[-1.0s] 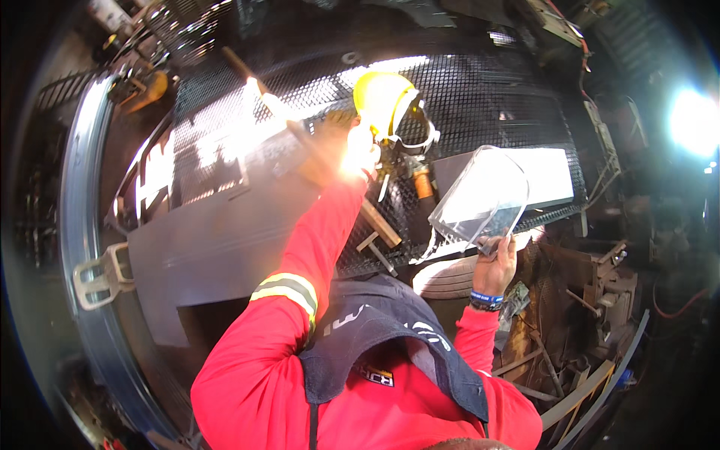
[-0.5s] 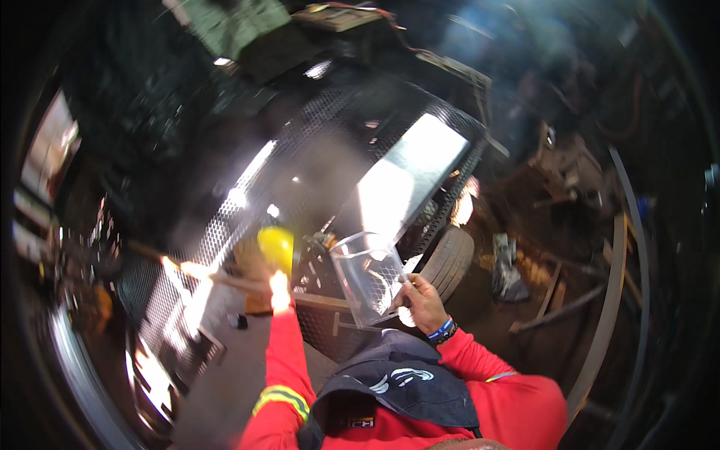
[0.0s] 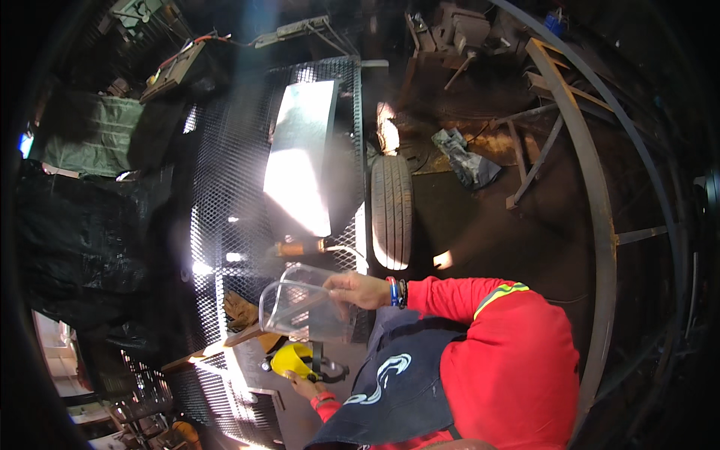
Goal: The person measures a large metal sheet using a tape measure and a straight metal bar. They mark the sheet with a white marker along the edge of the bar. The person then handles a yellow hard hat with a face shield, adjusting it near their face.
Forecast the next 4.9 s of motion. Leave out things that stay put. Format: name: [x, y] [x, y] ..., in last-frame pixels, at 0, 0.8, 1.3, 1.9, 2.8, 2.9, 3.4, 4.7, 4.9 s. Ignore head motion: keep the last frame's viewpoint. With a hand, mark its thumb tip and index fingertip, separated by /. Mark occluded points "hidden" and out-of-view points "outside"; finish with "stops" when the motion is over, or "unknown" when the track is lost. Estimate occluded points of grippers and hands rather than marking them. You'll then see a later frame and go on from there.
yellow hard hat headgear: [297, 360] [374, 319] [419, 174] [422, 41] [455, 25] [441, 17] [448, 8] hidden hidden
clear face shield visor: [306, 304] [566, 193] [522, 185] [537, 115] [519, 69] [516, 67] [525, 57] [540, 209] [525, 228]
left hand: [290, 371]/[293, 368] [365, 333]/[362, 335] [407, 184]/[401, 189] [406, 48]/[408, 52] [429, 18]/[435, 22] [420, 14]/[423, 18] outside/[431, 0] [581, 210]/[572, 256] [584, 249]/[555, 295]
right hand: [331, 294]/[325, 297] [591, 223]/[583, 212] [550, 195]/[542, 194] [566, 127]/[557, 129] [540, 70]/[535, 78] [538, 71]/[532, 78] [554, 65]/[548, 68] [478, 224]/[483, 266] [453, 257]/[448, 277]

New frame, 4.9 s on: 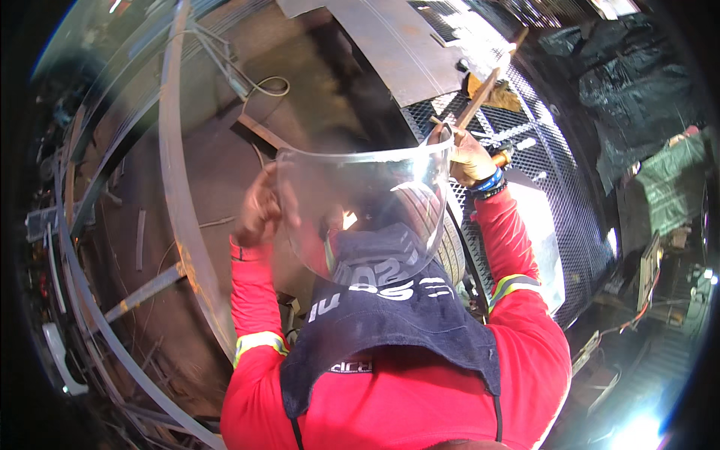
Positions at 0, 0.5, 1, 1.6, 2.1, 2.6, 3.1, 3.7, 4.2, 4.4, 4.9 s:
clear face shield visor: [363, 211] [339, 140] [381, 129] [369, 146] [369, 132] [403, 62] [409, 60] [389, 57] [419, 54] [411, 79] [405, 80]
left hand: [273, 206]/[287, 155] [270, 78]/[267, 85] [329, 61]/[310, 69] [354, 86]/[343, 88] [345, 61]/[326, 68] [326, 24]/[349, 3] [356, 66]/[390, 55] [347, 44]/[380, 33] [374, 33]/[424, 54] [379, 61]/[424, 95] [330, 71]/[349, 109]
right hand: [446, 147]/[430, 136] [430, 107]/[430, 118] [466, 120]/[471, 141] [440, 116]/[444, 128] [447, 103]/[458, 122] [472, 97]/[463, 109] [367, 65]/[402, 22] [417, 50]/[463, 30] [473, 40]/[472, 49] [464, 57]/[468, 69] [454, 75]/[449, 82]

